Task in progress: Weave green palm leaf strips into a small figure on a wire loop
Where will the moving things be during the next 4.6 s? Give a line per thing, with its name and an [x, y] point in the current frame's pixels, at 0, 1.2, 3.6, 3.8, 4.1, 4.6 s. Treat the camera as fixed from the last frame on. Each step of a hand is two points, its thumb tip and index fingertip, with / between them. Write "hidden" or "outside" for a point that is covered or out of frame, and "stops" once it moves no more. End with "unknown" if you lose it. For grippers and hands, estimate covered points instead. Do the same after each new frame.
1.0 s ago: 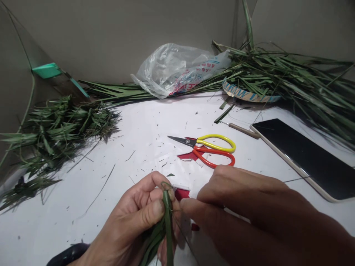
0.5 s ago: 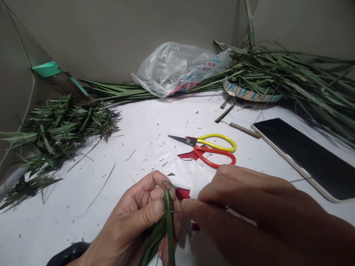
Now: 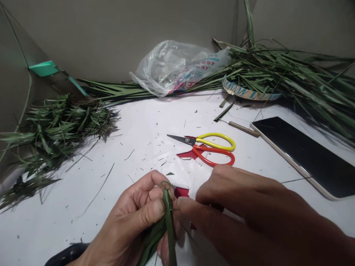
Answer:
woven green palm leaf figure: [165, 218] [173, 219] [161, 212] [158, 207] [159, 210] [170, 216]
left hand: [172, 195]/[171, 206] [174, 199]/[174, 209] [167, 187]/[165, 198] [163, 180]/[162, 191] [164, 185]/[164, 194] [178, 207]/[170, 215]

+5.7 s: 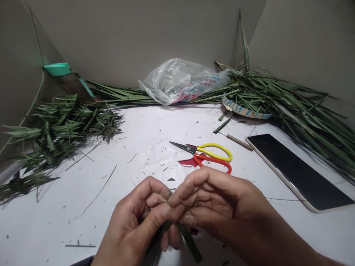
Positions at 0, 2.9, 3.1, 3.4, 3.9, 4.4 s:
woven green palm leaf figure: [171, 222] [172, 216] [179, 218] [189, 237] [190, 241] [184, 228]
right hand: [174, 217]/[186, 203] [186, 215]/[185, 224] [188, 209]/[193, 222] [184, 211]/[193, 207] [178, 208]/[191, 208] [178, 197]/[185, 201]

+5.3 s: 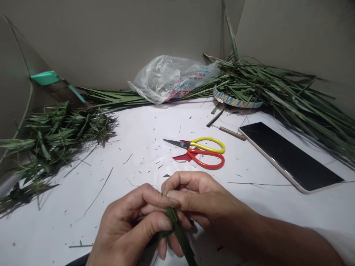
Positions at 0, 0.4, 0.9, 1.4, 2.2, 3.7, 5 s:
woven green palm leaf figure: [172, 222] [148, 200] [158, 197] [161, 204] [159, 197] [141, 198] [171, 189]
left hand: [179, 211]/[174, 216] [153, 179]/[146, 189] [161, 174]/[153, 181] [160, 183]/[152, 195] [158, 175]/[152, 185] [151, 190]/[125, 157] [173, 179]/[184, 176]
right hand: [163, 193]/[165, 201] [155, 215]/[159, 211] [159, 243]/[165, 249] [164, 253]/[175, 253] [168, 259]/[171, 265] [173, 175]/[165, 177] [170, 165]/[171, 172]

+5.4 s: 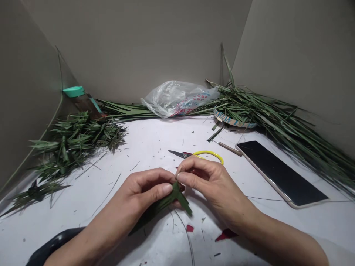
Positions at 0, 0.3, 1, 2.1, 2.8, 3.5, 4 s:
woven green palm leaf figure: [171, 198] [173, 210] [174, 209] [176, 204] [161, 181] [161, 183] [157, 172]
left hand: [177, 187]/[185, 185] [182, 189]/[189, 188] [183, 189]/[187, 203] [183, 188]/[190, 195] [165, 175]/[164, 176] [169, 183]/[172, 187] [160, 170]/[169, 170]
right hand: [175, 175]/[178, 180] [173, 179]/[176, 184] [174, 180]/[179, 187] [179, 173]/[182, 180] [175, 193]/[171, 185] [177, 195]/[169, 212] [198, 164]/[193, 167]

